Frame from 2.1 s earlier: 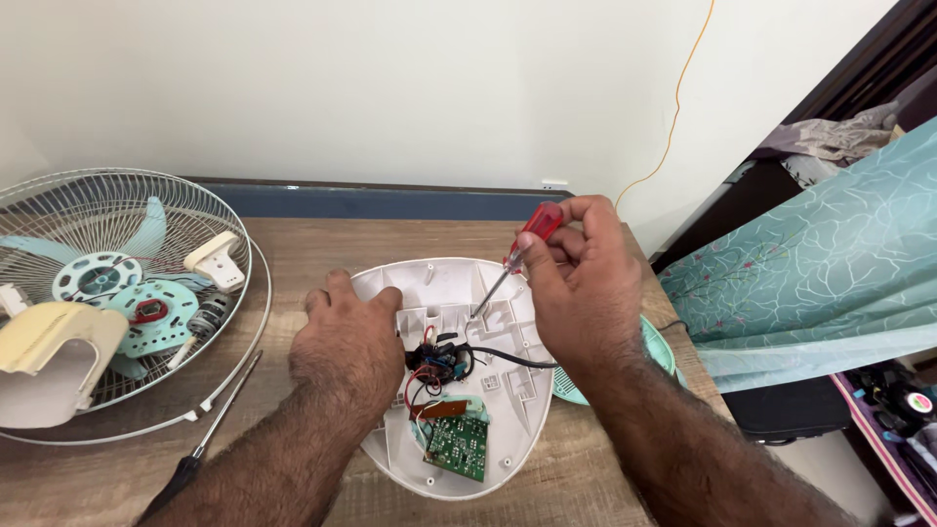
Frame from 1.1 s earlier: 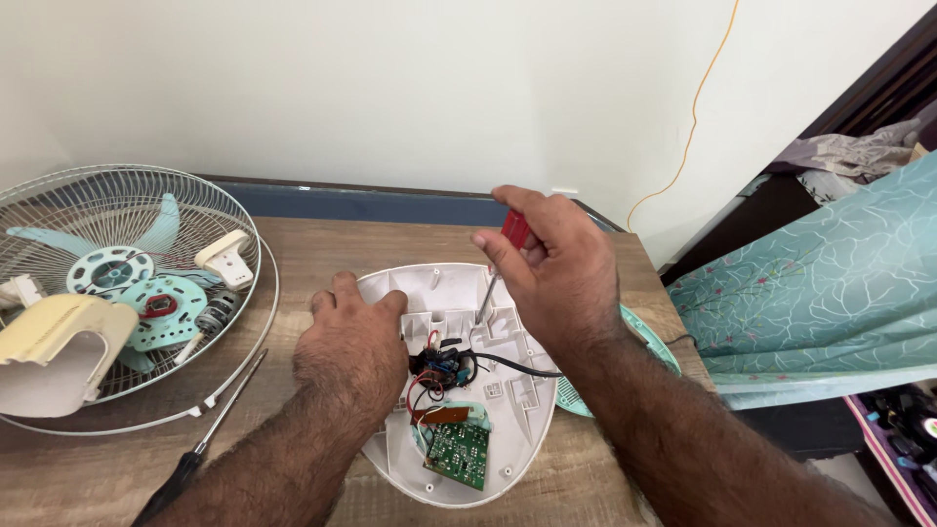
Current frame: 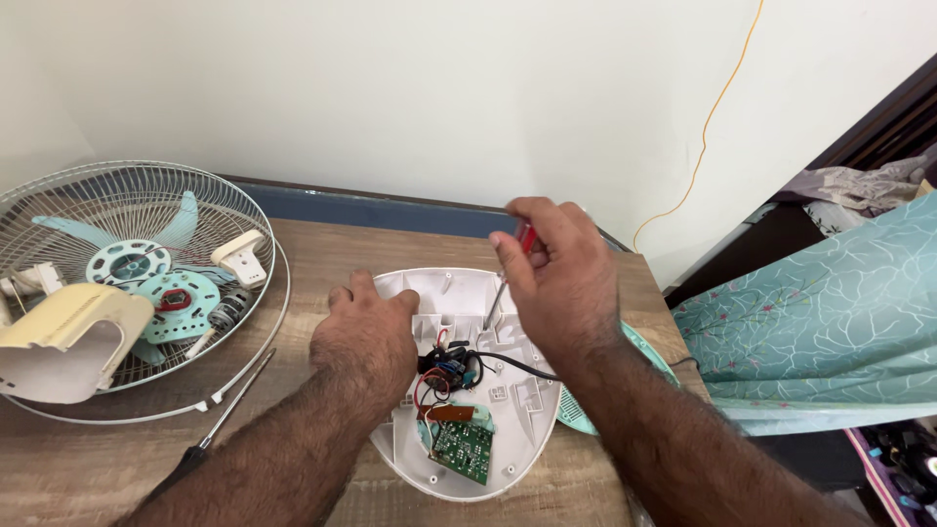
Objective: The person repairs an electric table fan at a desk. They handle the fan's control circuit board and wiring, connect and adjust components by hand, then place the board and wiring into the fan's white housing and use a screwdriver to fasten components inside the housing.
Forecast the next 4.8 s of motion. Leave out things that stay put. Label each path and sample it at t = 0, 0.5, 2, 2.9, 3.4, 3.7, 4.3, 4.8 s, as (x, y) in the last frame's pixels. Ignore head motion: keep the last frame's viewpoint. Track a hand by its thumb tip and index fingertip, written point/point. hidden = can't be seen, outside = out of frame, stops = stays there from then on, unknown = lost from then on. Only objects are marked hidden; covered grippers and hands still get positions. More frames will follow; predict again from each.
red-handled screwdriver: (511, 269) (516, 278) (527, 314) (545, 288) (555, 289) (548, 288) (543, 280) (520, 297)
white fan housing with circuit board and wiring: (458, 381) (459, 390) (465, 394) (490, 389) (495, 389) (489, 387) (494, 388) (474, 401)
left hand: (393, 358)/(405, 310) (387, 383)/(404, 327) (412, 386)/(398, 342) (457, 376)/(411, 333) (452, 389)/(416, 326) (451, 383)/(403, 341) (444, 385)/(414, 340) (429, 393)/(419, 349)
right hand: (500, 241)/(517, 209) (507, 247)/(535, 213) (525, 306)/(553, 262) (546, 267)/(579, 221) (557, 267)/(593, 228) (557, 271)/(575, 216) (569, 248)/(563, 196) (520, 278)/(515, 275)

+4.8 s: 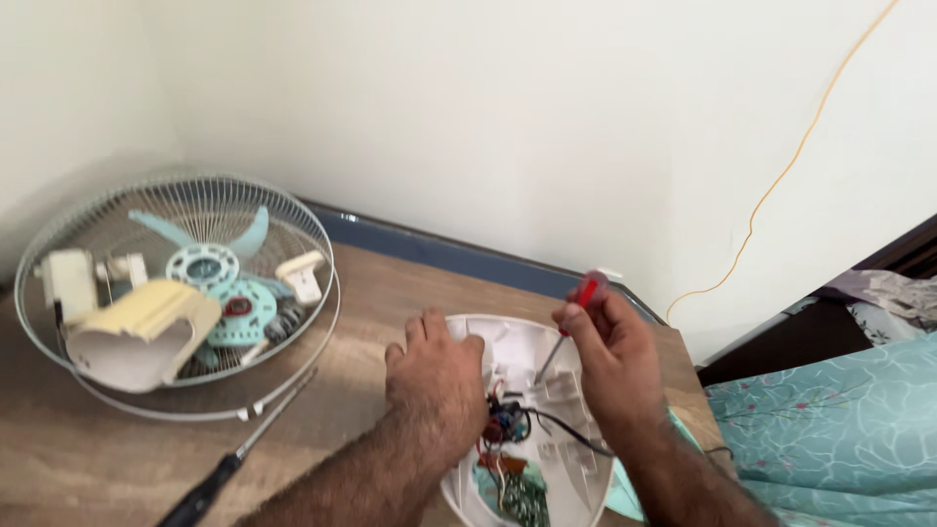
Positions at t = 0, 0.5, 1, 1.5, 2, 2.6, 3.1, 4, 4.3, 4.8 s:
red-handled screwdriver: (570, 325) (566, 348) (557, 350) (556, 350) (550, 342) (546, 328) (543, 326) (550, 335) (550, 330) (553, 325)
white fan housing with circuit board and wiring: (512, 422) (490, 441) (483, 443) (474, 439) (477, 434) (475, 426) stops
left hand: (469, 405)/(463, 361) (496, 378)/(508, 366) (481, 398)/(484, 399) (479, 406)/(488, 397) (482, 396)/(487, 390) (477, 384)/(484, 380) (472, 387)/(477, 376) (483, 386)/(486, 389) stops
right hand: (573, 306)/(567, 304) (561, 347)/(555, 333) (547, 351)/(544, 333) (549, 354)/(544, 329) (545, 346)/(538, 315) (545, 331)/(531, 315) (543, 329)/(529, 318) (538, 340)/(544, 331) (536, 337)/(592, 280) (570, 307)/(583, 254)

